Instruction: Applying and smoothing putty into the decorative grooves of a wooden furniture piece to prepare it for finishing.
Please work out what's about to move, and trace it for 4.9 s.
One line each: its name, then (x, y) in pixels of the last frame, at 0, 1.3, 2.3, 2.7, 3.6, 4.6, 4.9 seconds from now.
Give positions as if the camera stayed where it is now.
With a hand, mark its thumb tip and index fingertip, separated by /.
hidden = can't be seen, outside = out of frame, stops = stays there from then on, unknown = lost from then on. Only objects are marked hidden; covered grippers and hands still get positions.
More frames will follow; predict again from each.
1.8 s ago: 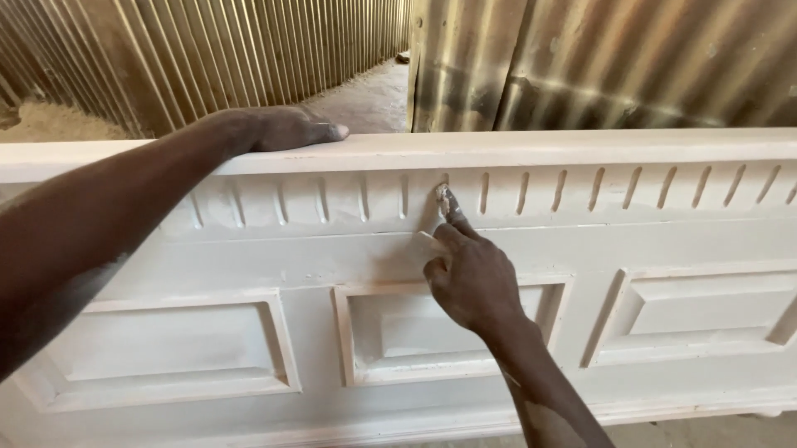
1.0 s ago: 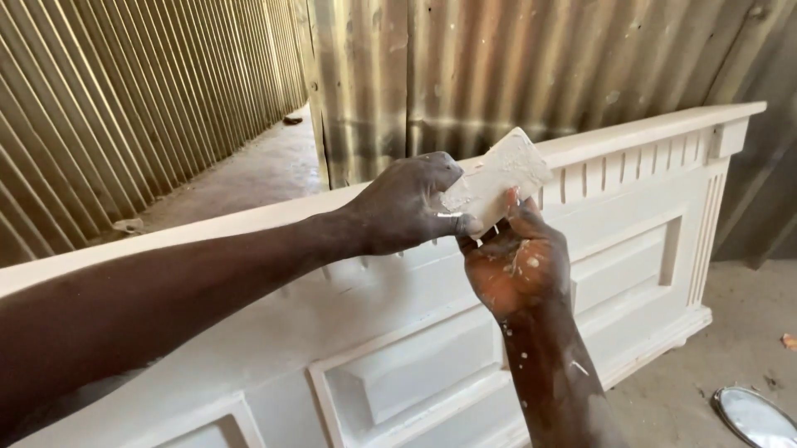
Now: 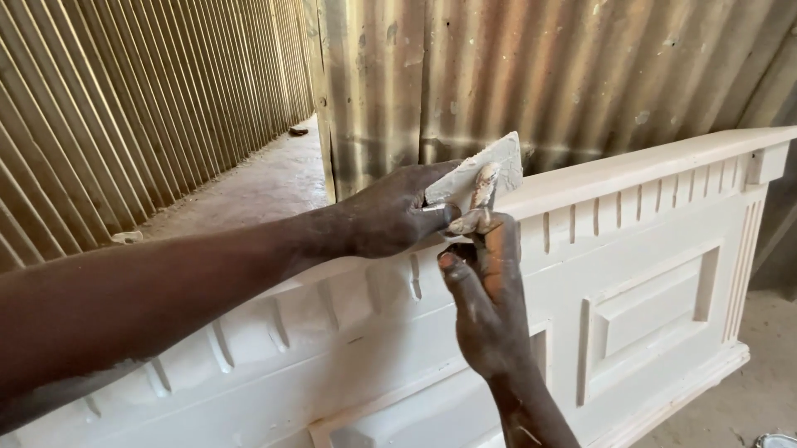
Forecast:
flat putty scraper card: (477, 177) (420, 176) (422, 192) (426, 191) (425, 191) (500, 182) (557, 231)
left hand: (469, 205)/(490, 177) (401, 192)/(410, 191) (412, 201)/(410, 210) (414, 200)/(409, 186) (412, 200)/(413, 187) (478, 197)/(490, 201) (473, 245)/(480, 233)
right hand: (449, 249)/(450, 233) (459, 319)/(441, 310) (428, 328)/(417, 322) (435, 345)/(420, 323) (419, 370)/(406, 344) (518, 253)/(509, 241) (561, 238)/(600, 209)

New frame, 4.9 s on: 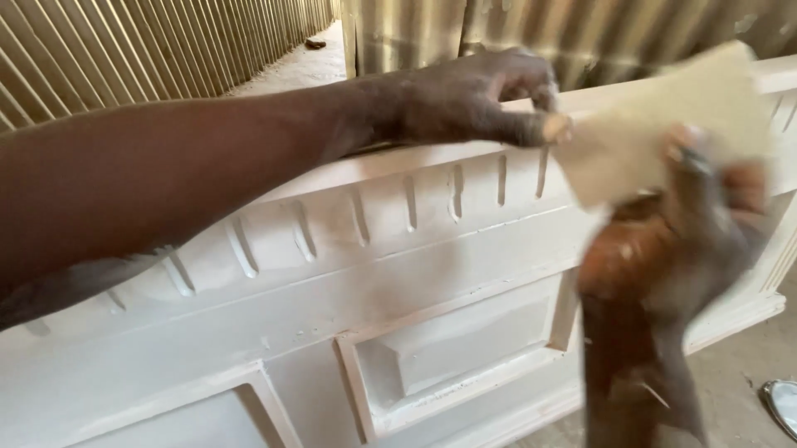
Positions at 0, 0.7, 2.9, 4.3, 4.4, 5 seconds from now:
flat putty scraper card: (658, 127) (451, 229) hidden (522, 78) stops
left hand: (555, 132)/(543, 135) (502, 87)/(458, 131) (496, 128)/(494, 116) (529, 84)/(486, 101) (530, 84)/(488, 102) (530, 84)/(489, 110)
right hand: (666, 134)/(723, 99) (465, 230)/(438, 227) (647, 411)/(625, 402) (483, 246)/(479, 213) (485, 254)/(482, 223) (522, 238)/(496, 202)

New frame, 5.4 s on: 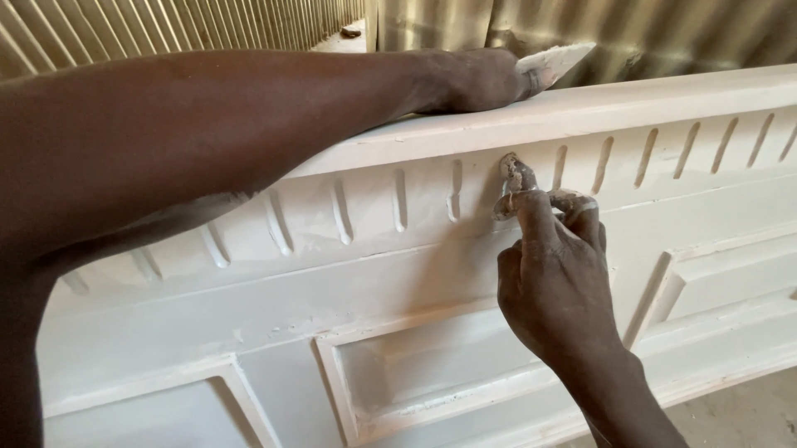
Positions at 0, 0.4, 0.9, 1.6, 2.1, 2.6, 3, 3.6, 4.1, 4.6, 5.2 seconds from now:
flat putty scraper card: (553, 65) (550, 65) (548, 64) (547, 67) (548, 66) (542, 69) (546, 70) (542, 68) outside outside (615, 186)
left hand: (556, 71)/(513, 100) (556, 71)/(512, 93) (555, 72)/(503, 97) (559, 70)/(505, 101) (559, 71)/(507, 102) (553, 74)/(491, 116) (559, 73)/(489, 120) (545, 84)/(486, 119) (603, 7)/(565, 70) (690, 93)/(627, 101) (589, 75)/(534, 123)
right hand: (536, 257)/(507, 217) (529, 283)/(502, 240) (579, 252)/(554, 229) (570, 244)/(552, 208) (578, 288)/(552, 206) (622, 231)/(607, 193) (611, 240)/(597, 179) (597, 261)/(583, 229) (718, 189)/(714, 189) outside (623, 190)/(623, 191)

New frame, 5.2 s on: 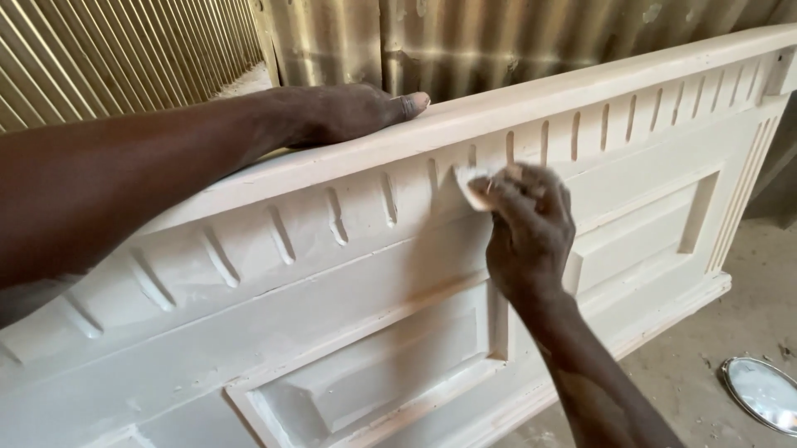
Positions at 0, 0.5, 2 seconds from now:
flat putty scraper card: (479, 185) (485, 174) (307, 285)
left hand: (429, 93)/(409, 138) (425, 93)/(404, 131) (413, 91)/(393, 129)
right hand: (487, 187)/(486, 189) (498, 180)/(489, 179) (339, 289)/(312, 266)

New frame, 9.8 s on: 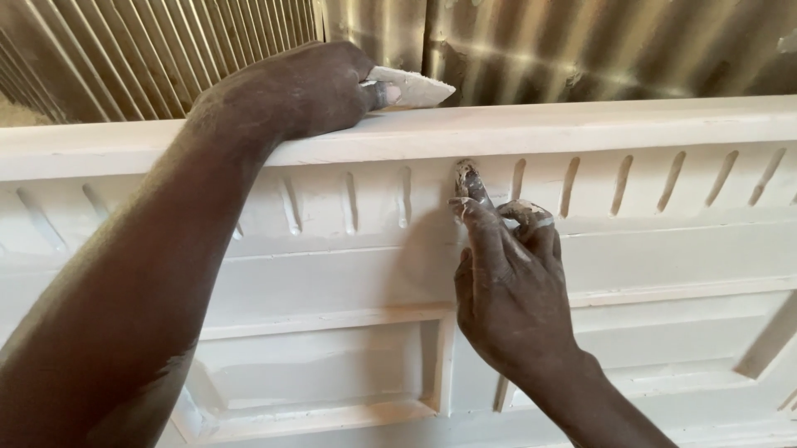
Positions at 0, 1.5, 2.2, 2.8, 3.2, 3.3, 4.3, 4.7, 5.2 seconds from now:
left hand: (393, 90)/(366, 120) (396, 96)/(367, 124) (395, 91)/(369, 112) (401, 95)/(368, 125) (400, 93)/(364, 123) (400, 91)/(366, 122) (399, 82)/(364, 98) (395, 86)/(355, 107) (398, 85)/(357, 107)
right hand: (474, 250)/(460, 208) (452, 282)/(456, 226) (550, 246)/(550, 213) (514, 254)/(512, 212) (511, 280)/(506, 228) (511, 281)/(506, 233) (578, 243)/(585, 203) (540, 246)/(574, 204) (581, 260)/(591, 218)

